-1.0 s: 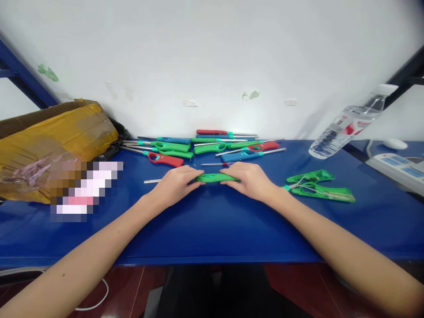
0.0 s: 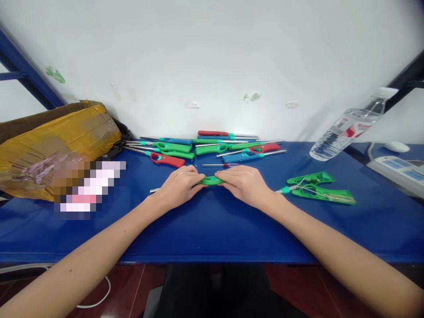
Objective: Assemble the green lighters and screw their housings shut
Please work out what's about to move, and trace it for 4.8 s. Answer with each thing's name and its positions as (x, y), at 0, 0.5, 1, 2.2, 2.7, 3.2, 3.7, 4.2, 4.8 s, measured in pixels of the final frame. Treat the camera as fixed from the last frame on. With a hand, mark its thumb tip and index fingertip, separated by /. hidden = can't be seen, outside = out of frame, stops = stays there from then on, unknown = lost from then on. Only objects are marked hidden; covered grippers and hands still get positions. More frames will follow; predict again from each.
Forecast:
left hand: (206, 183)/(204, 184) (210, 186)/(215, 183) (213, 190)/(211, 190) (211, 188)/(219, 177) (209, 186)/(215, 178) (209, 186)/(215, 176) (208, 184)/(216, 174) (205, 182)/(215, 172) (205, 180)/(206, 168)
right hand: (221, 181)/(216, 178) (225, 179)/(220, 175) (224, 180)/(217, 177) (219, 183)/(217, 179) (226, 184)/(226, 177) (223, 186)/(220, 177) (224, 188)/(217, 175) (226, 190)/(216, 174) (226, 178)/(220, 170)

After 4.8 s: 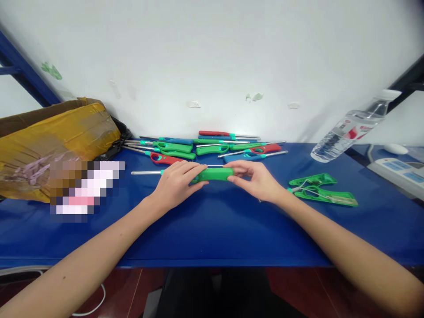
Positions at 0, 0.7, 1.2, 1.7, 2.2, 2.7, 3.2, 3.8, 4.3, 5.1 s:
green long-nozzle lighter: (208, 174) (209, 180) (203, 179) (206, 180) (208, 176) (209, 176) (209, 184) stops
left hand: (206, 181)/(207, 168) (207, 183)/(207, 177) (200, 186)/(204, 181) (200, 187)/(201, 184) (196, 181)/(198, 180) (199, 179)/(197, 180) (200, 188)/(200, 183) (187, 187)/(185, 185) (190, 180)/(191, 179) (196, 181)/(195, 181)
right hand: (228, 179)/(222, 171) (223, 187)/(216, 178) (228, 182)/(221, 174) (227, 183)/(221, 175) (229, 180)/(224, 174) (232, 175)/(228, 172) (230, 180)/(232, 185) stops

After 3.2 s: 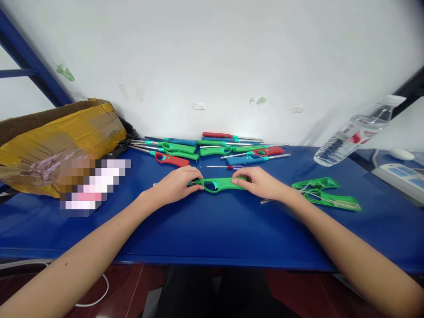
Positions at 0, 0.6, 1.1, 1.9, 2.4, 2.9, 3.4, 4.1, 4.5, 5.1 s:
left hand: (203, 188)/(204, 183) (190, 186)/(188, 185) (194, 180)/(194, 179) (200, 181)/(198, 181) (201, 182)/(201, 180) (200, 183)/(200, 183) (209, 196)/(211, 179) (208, 188)/(210, 186) (209, 195)/(213, 188) (207, 194)/(210, 187)
right hand: (233, 181)/(235, 186) (234, 181)/(234, 184) (235, 179)/(233, 184) (234, 179)/(233, 184) (235, 180)/(234, 185) (234, 181)/(234, 186) (229, 182)/(228, 188) (227, 189)/(221, 186) (226, 190)/(221, 184) (222, 195)/(219, 187)

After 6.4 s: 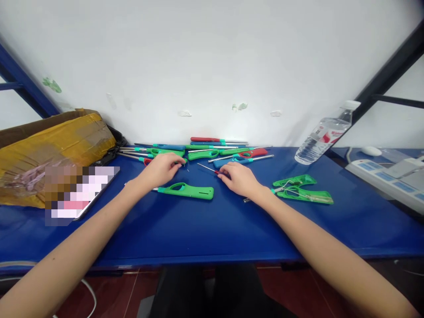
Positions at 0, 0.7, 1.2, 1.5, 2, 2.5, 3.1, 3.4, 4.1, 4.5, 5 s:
green long-nozzle lighter: (182, 190) (182, 190) (182, 190) (180, 187) (203, 183) (203, 183) (203, 183) (198, 180) (200, 181) (198, 181) (196, 182)
small red-handled screwdriver: (216, 172) (216, 169) (203, 175) (200, 196) (217, 167) (221, 163) (224, 155) (220, 160) (219, 174) (226, 162) (230, 159)
left hand: (182, 165)/(186, 167) (187, 170)/(185, 173) (175, 162)/(172, 164) (166, 151)/(166, 152) (173, 150)/(170, 153) (215, 164)/(214, 165) (206, 161)/(205, 161) (209, 182)/(209, 173) (208, 184)/(210, 180) (215, 185)/(221, 175) (218, 185)/(219, 171)
right hand: (220, 176)/(220, 175) (220, 173)/(220, 173) (213, 181)/(202, 176) (197, 196)/(199, 188) (210, 170)/(211, 166) (215, 162)/(213, 167) (205, 160)/(209, 164) (220, 161)/(219, 164) (222, 175)/(219, 178) (226, 166)/(224, 169) (226, 160)/(226, 163)

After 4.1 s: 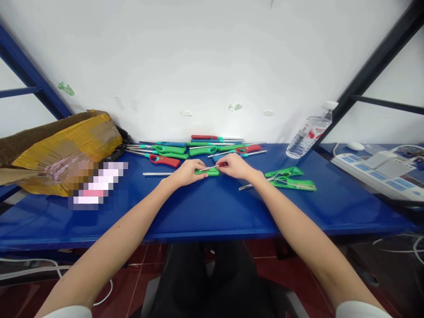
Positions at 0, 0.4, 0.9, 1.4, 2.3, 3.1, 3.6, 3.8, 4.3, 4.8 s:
green long-nozzle lighter: (200, 172) (199, 173) (197, 173) (197, 172) (197, 173) (196, 174) (192, 176) (192, 176) (192, 176) (195, 176)
small red-handled screwdriver: (217, 166) (223, 156) (225, 153) (225, 153) (222, 161) (218, 168) (216, 173) (218, 175) (214, 154) (227, 147)
left hand: (208, 176)/(209, 173) (214, 177)/(219, 168) (216, 177)/(217, 165) (217, 175)/(216, 170) (219, 179)/(214, 170) (217, 179)/(215, 171) (214, 178)/(215, 168) stops
right hand: (219, 168)/(217, 171) (223, 160)/(221, 163) (223, 154)/(223, 157) (223, 155)/(222, 158) (219, 164)/(218, 167) (222, 169)/(216, 172) (221, 171)/(218, 175) (224, 173)/(217, 176) (221, 152)/(213, 156) (227, 138)/(222, 140)

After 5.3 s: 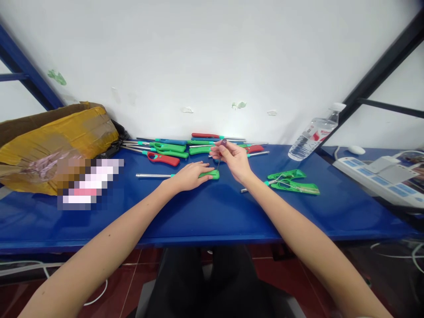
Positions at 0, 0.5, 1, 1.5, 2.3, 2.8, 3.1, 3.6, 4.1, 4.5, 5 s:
right hand: (220, 145)/(215, 145) (220, 146)/(215, 145) (219, 145)/(215, 145) (218, 147)/(213, 137) (219, 133)/(217, 142) (221, 130)/(218, 141) (222, 132)/(224, 140) (225, 135)/(224, 139) (226, 132)/(225, 143) (225, 141)/(221, 144) (226, 134)/(221, 143)

